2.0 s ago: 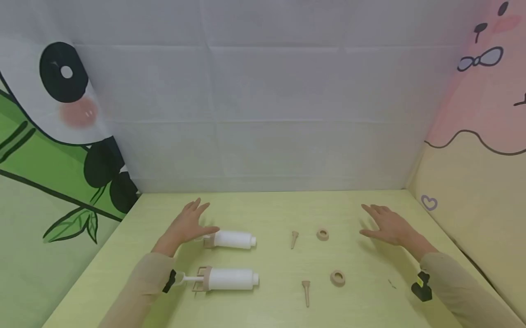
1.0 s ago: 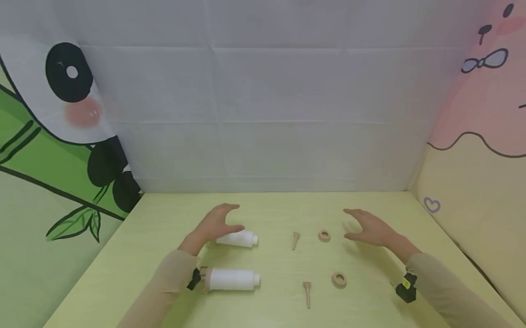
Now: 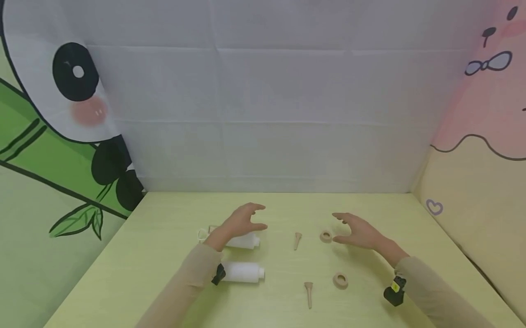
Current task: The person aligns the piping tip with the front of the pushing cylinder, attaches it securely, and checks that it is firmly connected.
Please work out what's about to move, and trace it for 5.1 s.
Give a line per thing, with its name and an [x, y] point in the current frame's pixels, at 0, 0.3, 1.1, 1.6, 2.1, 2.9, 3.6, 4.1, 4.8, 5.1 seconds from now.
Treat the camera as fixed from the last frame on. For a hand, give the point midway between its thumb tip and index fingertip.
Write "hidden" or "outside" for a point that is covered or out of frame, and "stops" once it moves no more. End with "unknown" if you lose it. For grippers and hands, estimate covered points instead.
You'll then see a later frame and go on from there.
slender beige piping tip: [298, 241] [298, 241] [298, 241] [298, 241] [298, 241] [297, 241] [296, 242] [295, 244] [291, 236] [284, 237]
beige coupler ring: [326, 237] [326, 237] [326, 237] [326, 237] [326, 237] [326, 236] [325, 237] [325, 238] [317, 235] [310, 235]
left hand: [259, 216] [268, 218] [283, 226] [286, 232] [289, 232] [291, 236] [290, 237] [287, 234] [280, 227] [274, 228]
right hand: [325, 225] [322, 227] [313, 230] [315, 232] [316, 232] [315, 234] [315, 236] [315, 237] [307, 235] [300, 235]

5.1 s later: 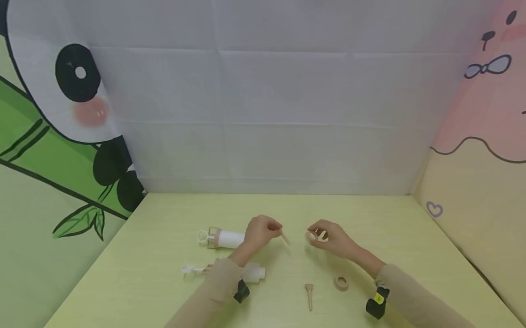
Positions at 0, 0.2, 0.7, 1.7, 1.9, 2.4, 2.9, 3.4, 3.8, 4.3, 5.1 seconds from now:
slender beige piping tip: [284, 238] [282, 238] [282, 233] [285, 229] [287, 230] [292, 232] [294, 231] [295, 231] [295, 231] [296, 229] [299, 228]
beige coupler ring: [311, 236] [306, 237] [293, 235] [288, 232] [288, 232] [288, 232] [289, 229] [290, 230] [290, 229] [290, 228] [294, 225]
left hand: [275, 229] [272, 228] [270, 225] [273, 225] [275, 227] [278, 228] [279, 229] [280, 229] [281, 229] [278, 229] [241, 224]
right hand: [301, 236] [296, 237] [285, 235] [280, 231] [280, 231] [279, 231] [281, 229] [281, 229] [281, 228] [281, 227] [285, 225]

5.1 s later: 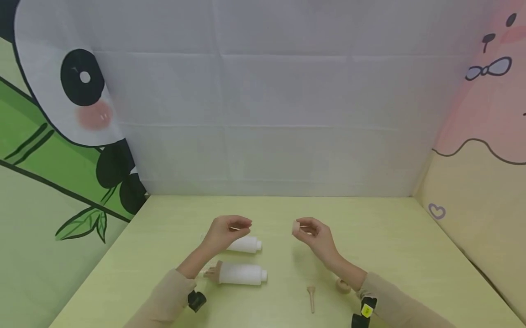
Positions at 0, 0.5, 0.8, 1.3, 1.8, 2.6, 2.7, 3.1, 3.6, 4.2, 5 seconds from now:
white piping cylinder with plunger: [238, 245] [238, 245] [238, 245] [238, 245] [235, 242] [238, 237] [238, 235] [243, 230] [254, 234] [259, 234] [259, 235]
beige coupler ring: [296, 227] [298, 229] [299, 231] [296, 232] [294, 236] [292, 238] [292, 237] stops
left hand: [243, 226] [217, 228] [215, 228] [221, 234] [226, 240] [228, 237] [229, 235] [234, 233] [244, 236] [248, 235] [248, 238]

